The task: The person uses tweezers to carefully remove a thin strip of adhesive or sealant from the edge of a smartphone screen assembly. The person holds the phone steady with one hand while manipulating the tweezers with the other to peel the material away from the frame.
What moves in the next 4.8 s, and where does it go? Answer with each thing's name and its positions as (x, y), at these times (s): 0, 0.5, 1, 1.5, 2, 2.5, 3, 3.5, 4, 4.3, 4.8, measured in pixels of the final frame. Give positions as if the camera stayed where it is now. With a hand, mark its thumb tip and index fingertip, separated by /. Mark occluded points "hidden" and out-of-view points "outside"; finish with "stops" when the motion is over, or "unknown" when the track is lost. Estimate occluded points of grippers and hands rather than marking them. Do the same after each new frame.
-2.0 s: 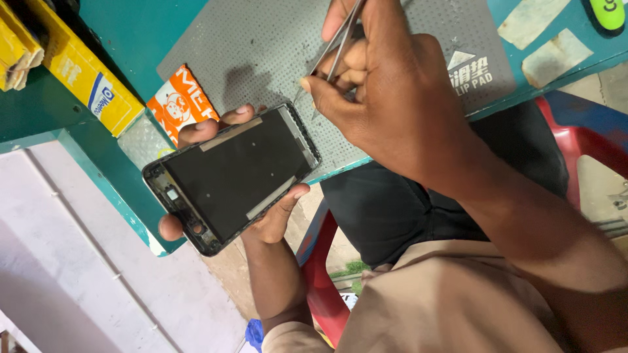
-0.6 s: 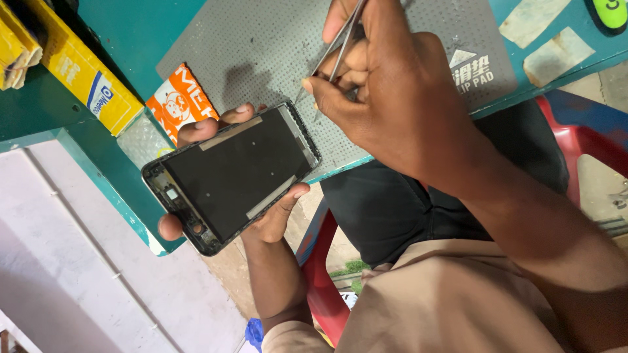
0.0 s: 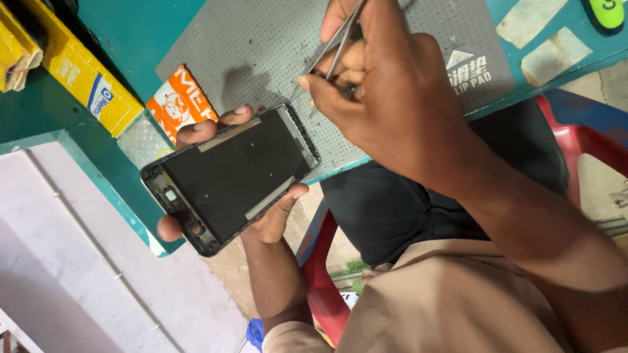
black smartphone frame: (231, 178) (231, 177) (231, 178) (232, 177) (231, 177) (231, 178) (233, 177) (233, 179) (226, 175) (175, 157) (286, 130)
metal tweezers: (341, 33) (343, 34) (341, 31) (341, 34) (340, 37) (339, 34) (342, 34) (346, 36) (372, 16) (404, 18) (459, 85)
left hand: (306, 198)/(217, 135) (307, 198)/(218, 135) (307, 194)/(218, 136) (310, 194)/(218, 137) (306, 199)/(216, 136) (308, 196)/(217, 139) (205, 236)/(213, 133) (184, 240)/(211, 140) (269, 208)/(173, 145) (157, 207)/(155, 117) (323, 174)/(232, 92)
right hand: (310, 79)/(337, 30) (307, 80)/(341, 33) (307, 77)/(335, 23) (310, 77)/(337, 30) (309, 80)/(336, 36) (306, 79)/(337, 37) (309, 79)/(335, 32) (311, 85)/(334, 30) (333, 70)/(367, 23) (356, 65)/(365, 41) (417, 103)/(430, 86)

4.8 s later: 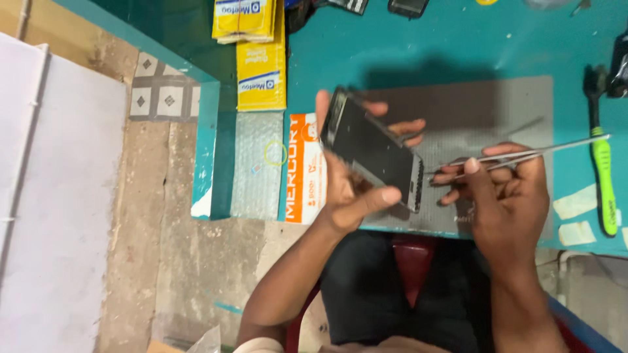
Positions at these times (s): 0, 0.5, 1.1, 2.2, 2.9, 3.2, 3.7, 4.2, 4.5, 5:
black smartphone frame: (373, 149) (334, 168) (315, 161) (307, 145) (301, 176) (300, 177) (307, 179) (302, 180) stops
metal tweezers: (515, 155) (493, 121) (456, 175) (423, 145) (422, 82) (415, 75) (407, 70) (404, 72) stops
left hand: (397, 197)/(329, 100) (379, 200)/(302, 147) (275, 167)/(326, 118) (298, 158)/(321, 119) (347, 202)/(315, 133) (355, 201)/(316, 141) (361, 209)/(318, 135) (366, 201)/(320, 143) (363, 202)/(318, 141) (362, 199)/(313, 137)
right hand: (474, 159)/(487, 149) (430, 143)/(459, 120) (417, 155)/(427, 132) (381, 135)/(387, 104) (393, 116)/(407, 86) (390, 110)/(404, 77) (378, 114)/(405, 73) (380, 110)/(400, 74) (375, 110)/(397, 75) (374, 113)/(394, 77)

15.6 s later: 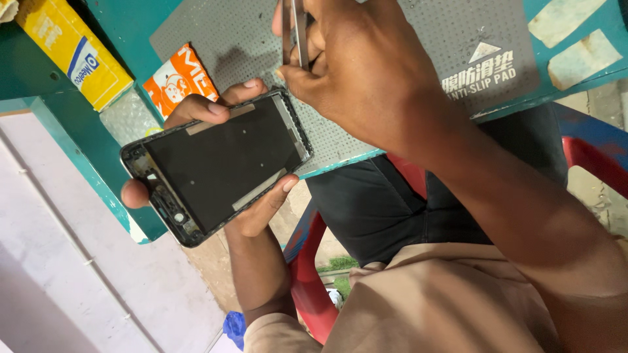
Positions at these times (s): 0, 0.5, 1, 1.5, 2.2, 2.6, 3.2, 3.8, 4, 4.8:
metal tweezers: (293, 21) (292, 22) (292, 21) (292, 22) (292, 22) (294, 22) (292, 24) (295, 24) (293, 27) (284, 31)
left hand: (298, 177)/(224, 117) (299, 177)/(225, 117) (296, 176)/(221, 116) (297, 178)/(218, 115) (298, 174)/(215, 113) (298, 177)/(219, 114) (298, 176)/(222, 117) (298, 175)/(210, 118) (303, 173)/(219, 113) (304, 178)/(222, 113)
right hand: (277, 65)/(283, 20) (285, 71)/(289, 25) (280, 67)/(286, 21) (281, 70)/(286, 25) (282, 67)/(290, 26) (284, 69)/(288, 22) (285, 70)/(289, 22) (286, 69)/(290, 21) (282, 71)/(289, 20) (283, 81)/(284, 31)

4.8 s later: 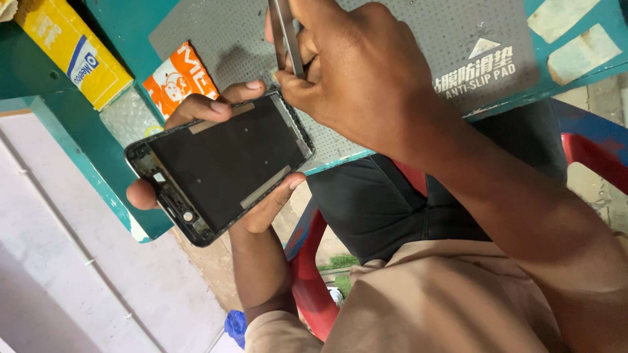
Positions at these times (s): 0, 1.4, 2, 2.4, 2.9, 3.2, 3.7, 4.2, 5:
metal tweezers: (283, 25) (304, 18) (303, 18) (289, 27) (283, 26) (284, 26) (289, 24) (284, 28) (293, 25)
left hand: (305, 176)/(220, 110) (294, 177)/(214, 124) (278, 191)/(217, 120) (290, 188)/(223, 127) (292, 186)/(215, 129) (296, 185)/(202, 130) (297, 181)/(217, 124) (299, 181)/(221, 122) (300, 179)/(224, 124)
right hand: (283, 77)/(283, 25) (297, 63)/(305, 21) (288, 69)/(295, 22) (284, 83)/(285, 42) (277, 80)/(278, 34) (282, 85)/(281, 35) (282, 78)/(286, 34) (281, 82)/(287, 38) (287, 77)/(289, 35)

